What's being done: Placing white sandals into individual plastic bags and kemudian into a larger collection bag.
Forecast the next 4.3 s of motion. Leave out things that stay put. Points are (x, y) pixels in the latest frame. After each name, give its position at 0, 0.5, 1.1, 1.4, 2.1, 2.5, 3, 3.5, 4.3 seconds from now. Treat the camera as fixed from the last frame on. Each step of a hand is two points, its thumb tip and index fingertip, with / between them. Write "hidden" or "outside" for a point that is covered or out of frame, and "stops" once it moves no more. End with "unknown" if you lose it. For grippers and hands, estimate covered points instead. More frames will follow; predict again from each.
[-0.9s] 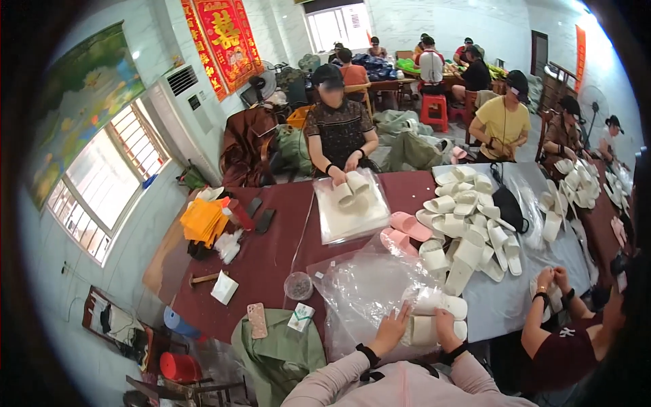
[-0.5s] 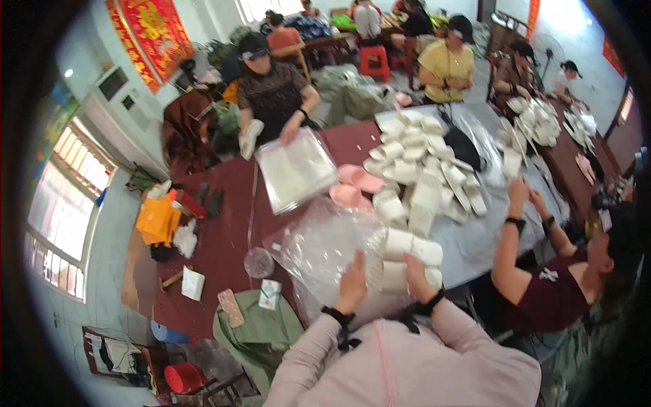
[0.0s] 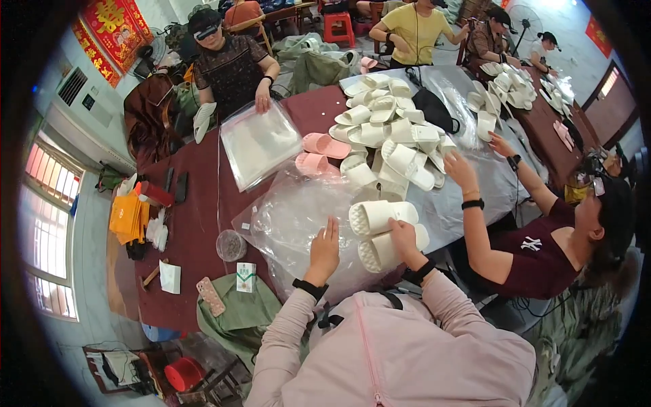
pair of white sandals: (387, 234) (364, 220) (347, 215) (330, 223) (234, 276) (195, 325) (234, 352) (266, 344) hidden
clear plastic bag: (303, 229) (295, 226) (322, 210) (313, 222) (224, 282) (193, 323) (229, 353) (261, 350) hidden
left hand: (330, 249)/(334, 219) (345, 250)/(354, 227) (332, 249)/(322, 237) (334, 263)/(340, 260) (197, 298)/(197, 280) (174, 350)/(173, 341) (217, 369)/(221, 366) (230, 354)/(234, 356) (284, 334)/(277, 329)
right hand: (392, 218)/(389, 226) (370, 209)/(354, 214) (358, 209)/(345, 204) (350, 202)/(336, 201) (343, 234)/(328, 246) (323, 283)/(305, 267) (335, 272)/(334, 259) (338, 269)/(335, 258) (341, 270)/(337, 261)

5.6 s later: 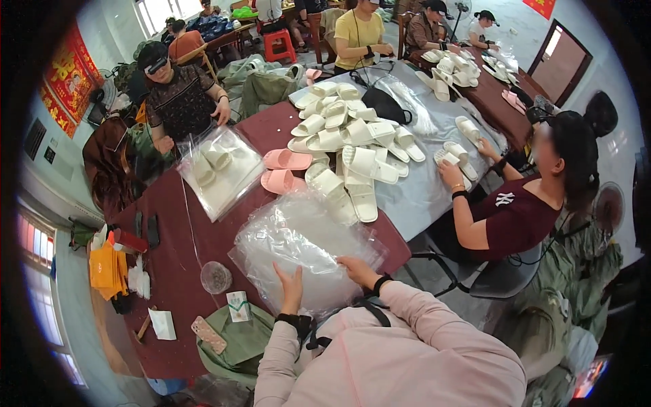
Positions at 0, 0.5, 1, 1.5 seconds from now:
left hand: (300, 267)/(274, 262) (288, 266)/(261, 260) (281, 281)/(250, 279) (284, 281)/(256, 280)
right hand: (347, 267)/(338, 260) (346, 282)/(336, 271) (350, 255)/(367, 229) (341, 255)/(347, 237)

